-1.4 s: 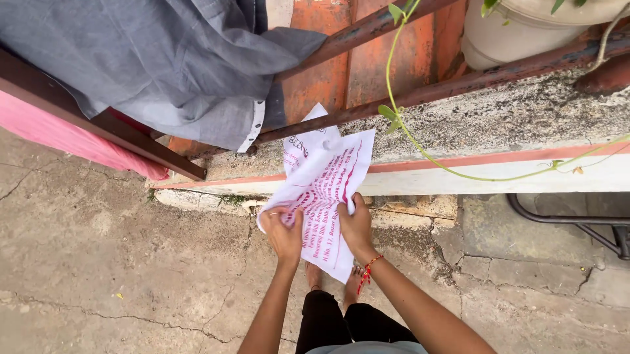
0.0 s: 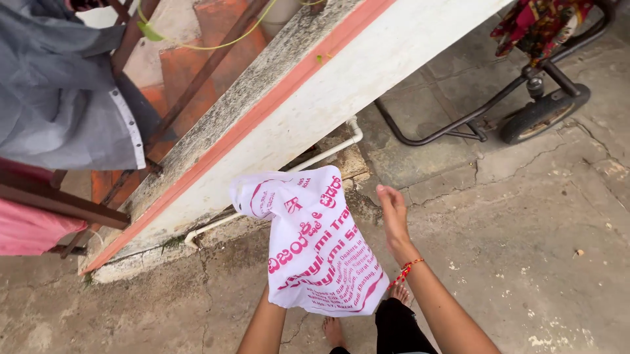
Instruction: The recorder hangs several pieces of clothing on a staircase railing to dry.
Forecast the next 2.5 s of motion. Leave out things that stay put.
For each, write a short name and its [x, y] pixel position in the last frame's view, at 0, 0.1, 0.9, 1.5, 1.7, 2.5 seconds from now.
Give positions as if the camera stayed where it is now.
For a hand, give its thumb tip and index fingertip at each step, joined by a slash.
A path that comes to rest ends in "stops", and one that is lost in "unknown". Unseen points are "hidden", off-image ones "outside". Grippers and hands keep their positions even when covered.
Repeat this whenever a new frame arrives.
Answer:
white cloth bag with pink print: [315, 241] [344, 249] [425, 220] [333, 190] [280, 228] [117, 327]
left hand: [260, 214]/[294, 206] [288, 200]/[324, 201] [383, 177]/[387, 186] [249, 209]/[251, 206] [192, 267]/[196, 266] outside
right hand: [381, 188]/[390, 189] [392, 192]/[381, 198] [512, 217]/[509, 218] [400, 149]/[395, 146] [334, 172]/[330, 167] [139, 291]/[126, 268]

